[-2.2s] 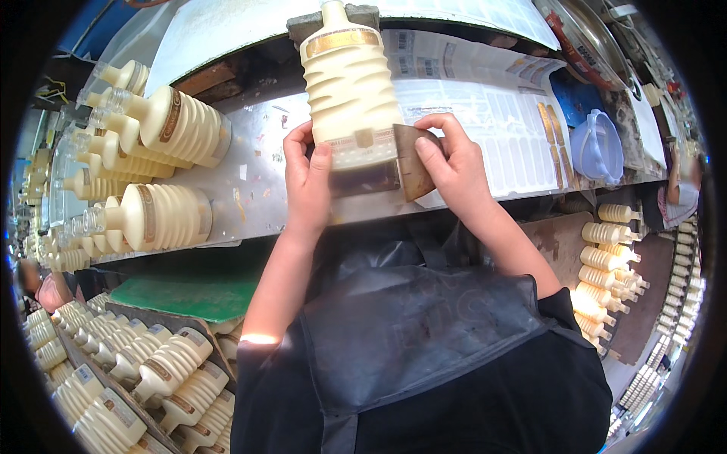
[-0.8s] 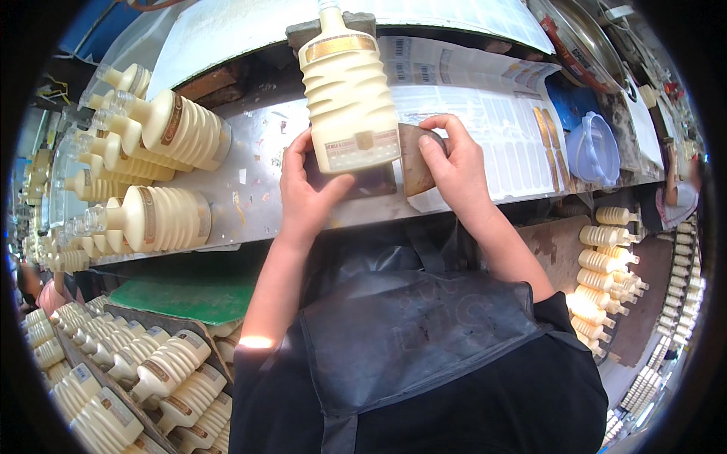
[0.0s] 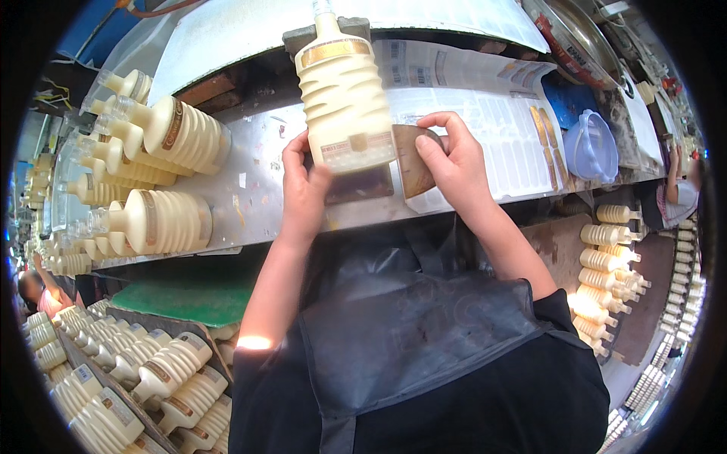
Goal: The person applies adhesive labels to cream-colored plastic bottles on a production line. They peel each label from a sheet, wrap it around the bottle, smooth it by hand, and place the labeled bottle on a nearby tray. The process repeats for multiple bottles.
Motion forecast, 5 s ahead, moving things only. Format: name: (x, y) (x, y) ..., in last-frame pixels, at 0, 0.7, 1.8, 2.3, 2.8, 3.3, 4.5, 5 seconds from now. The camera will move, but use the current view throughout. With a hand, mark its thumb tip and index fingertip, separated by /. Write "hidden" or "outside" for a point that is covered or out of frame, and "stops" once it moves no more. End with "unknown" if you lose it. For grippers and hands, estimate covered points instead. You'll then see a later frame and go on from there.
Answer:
cream ribbed bottle with gold label: (345, 102) (344, 104) (196, 6) (153, 23) (162, 19) (174, 14) (174, 2) (174, 2)
cream ribbed bottle: hidden hidden hidden (613, 308) (613, 308) (567, 347) (426, 91) (332, 86)
flat brown scraper: (413, 159) (409, 163) (496, 118) (544, 191) (564, 301) (551, 365) (501, 140) (398, 162)
left hand: (335, 160)/(312, 133) (343, 176)/(311, 138) outside outside/(131, 1) unknown
right hand: (421, 140)/(418, 128) (413, 142)/(412, 131) (506, 116)/(499, 95) (554, 190)/(552, 170) (574, 287)/(567, 296) (568, 360)/(568, 375) (467, 55)/(464, 45) (358, 112)/(365, 105)

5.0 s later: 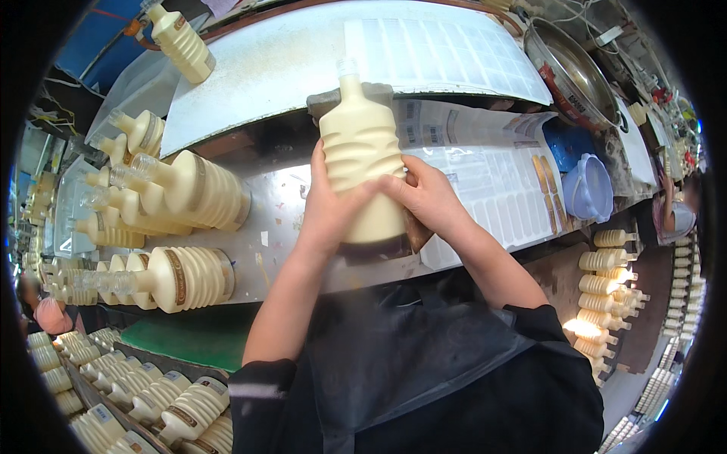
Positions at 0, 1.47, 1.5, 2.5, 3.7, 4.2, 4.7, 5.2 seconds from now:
flat brown scraper: (416, 225) hidden hidden (423, 159) (418, 173) (418, 170) stops
narrow translucent strip label: hidden (477, 229) (477, 227) (370, 125) (362, 129) (363, 131) (366, 130) (371, 131)
left hand: (378, 180)/(332, 136) (350, 183)/(320, 152) (348, 181)/(321, 152) (334, 121)/(330, 119) (335, 127)/(326, 122) (333, 126)/(327, 120) (353, 146)/(330, 121) (342, 131)/(334, 123)
right hand: (380, 180)/(383, 166) (493, 244)/(489, 268) (493, 244)/(488, 268) (391, 111)/(393, 116) (385, 117)/(385, 119) stops

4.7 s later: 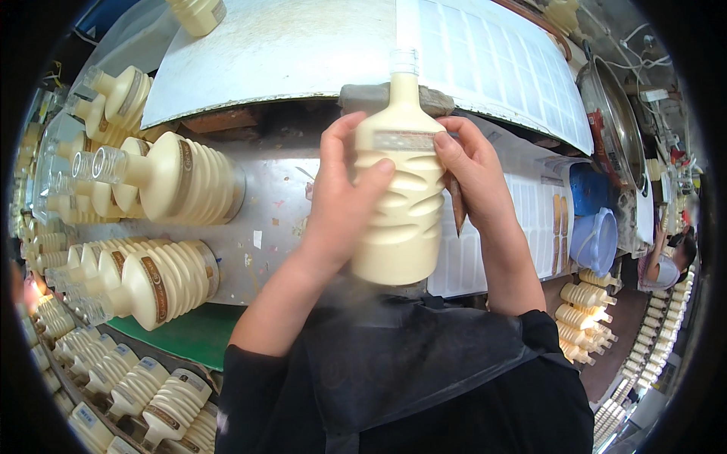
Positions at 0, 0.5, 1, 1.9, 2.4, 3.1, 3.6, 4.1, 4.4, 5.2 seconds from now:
flat brown scraper: (457, 202) (459, 201) (460, 201) (453, 213) (453, 214) (453, 208) (448, 240) (454, 242) (460, 218) (449, 205)
narrow translucent strip label: (404, 141) (411, 144) (411, 143) (395, 141) (394, 142) (393, 142) (386, 141) (394, 141) (410, 140) (399, 141)
left hand: (389, 163)/(362, 117) (379, 139)/(366, 122) (385, 152)/(360, 119) (392, 140)/(365, 115) (390, 139)/(364, 115) (393, 138)/(362, 112) (397, 165)/(344, 114) (394, 180)/(372, 137) (418, 182)/(375, 133) (361, 123)/(368, 118)
right hand: (433, 134)/(427, 132) (438, 134)/(431, 131) (447, 133)/(432, 132) (431, 136)/(431, 126) (429, 136)/(429, 125) (441, 123)/(428, 120) (441, 165)/(430, 133) (454, 172)/(442, 141) (452, 167)/(435, 142) (431, 128)/(423, 127)

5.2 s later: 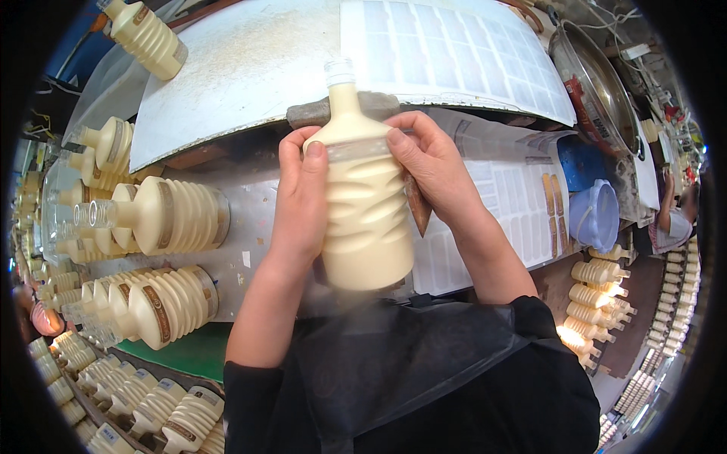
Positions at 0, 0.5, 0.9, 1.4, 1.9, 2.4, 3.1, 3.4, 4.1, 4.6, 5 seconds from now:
flat brown scraper: (418, 204) (418, 208) (426, 137) (416, 158) (356, 152) (380, 131) (406, 110) (365, 107) (338, 102) (403, 103) (396, 103)
left hand: (312, 140)/(324, 132) (307, 143)/(324, 133) (290, 136)/(330, 128) (313, 140)/(334, 131) (358, 191)/(333, 133) (368, 185)/(328, 130) (315, 149)/(328, 135) (382, 191)/(322, 133) (366, 170)/(325, 134) (308, 150)/(336, 142) (322, 170)/(318, 141)
right hand: (386, 131)/(381, 130) (384, 136)/(383, 134) (423, 109)/(410, 98) (418, 140)/(420, 116) (373, 186)/(354, 166) (327, 183)/(313, 160) (414, 102)/(418, 73) (378, 95)/(378, 63) (357, 104)/(357, 68) (410, 103)/(416, 72) (291, 119)/(289, 103)

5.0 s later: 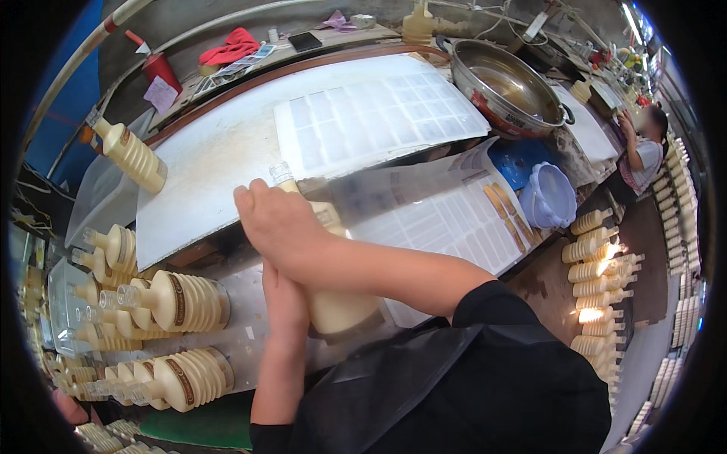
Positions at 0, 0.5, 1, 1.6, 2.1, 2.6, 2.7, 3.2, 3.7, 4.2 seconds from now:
cream ribbed bottle: (329, 267) (322, 263) (325, 262) (318, 262) (316, 263) (316, 258) stops
flat brown scraper: (328, 181) (322, 183) (335, 179) (422, 242) hidden hidden hidden (450, 319) (424, 321) (392, 323)
narrow translucent strip label: (306, 225) (300, 225) (305, 224) (295, 219) (294, 220) (295, 215) (295, 216) (300, 216) stops
translucent barcode label: hidden hidden hidden hidden hidden (424, 275) (430, 286) (415, 294) (348, 291) (344, 294)
left hand: (287, 246)/(282, 226) (326, 273)/(269, 231) (330, 273)/(271, 236) (328, 286)/(273, 256) (322, 286)/(269, 259) (310, 286)/(272, 260) (314, 294)/(279, 267) (331, 311)/(299, 287) (327, 286)/(296, 273) (330, 299)/(295, 278)
right hand: (257, 213)/(252, 202) (331, 183)/(332, 156) (338, 173)/(340, 146) (414, 223)/(408, 217) (404, 241)/(391, 226) (441, 305)/(428, 283) (445, 313)/(433, 294) (422, 294)/(420, 292) (366, 318)/(355, 306) (356, 288)/(376, 283)

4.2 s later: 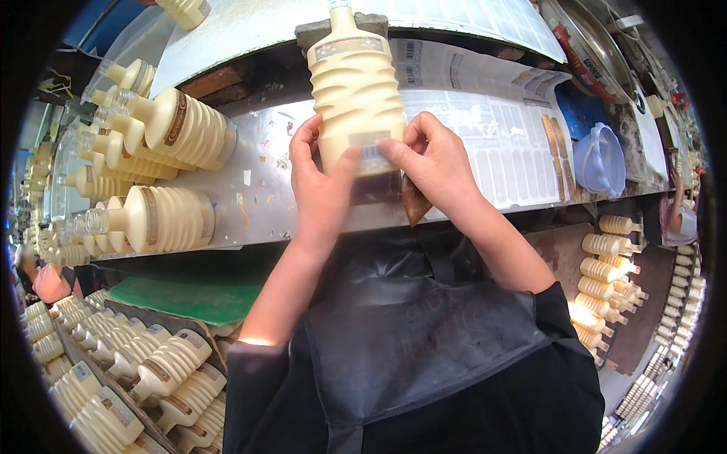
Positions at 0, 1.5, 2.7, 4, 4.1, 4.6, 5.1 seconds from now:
flat brown scraper: (415, 201) (420, 201) (413, 198) (394, 147) (381, 157) (412, 133) (346, 184)
left hand: (353, 148)/(319, 118) (355, 151)/(318, 117) (369, 158)/(318, 121) (345, 146)/(317, 117) (349, 145)/(317, 116) (355, 141)/(315, 116) (331, 137)/(319, 116)
right hand: (386, 144)/(410, 149) (381, 149)/(412, 146) (378, 147)/(415, 142) (401, 156)/(406, 124) (392, 161)/(395, 128) (418, 135)/(425, 104) (381, 196)/(363, 179)

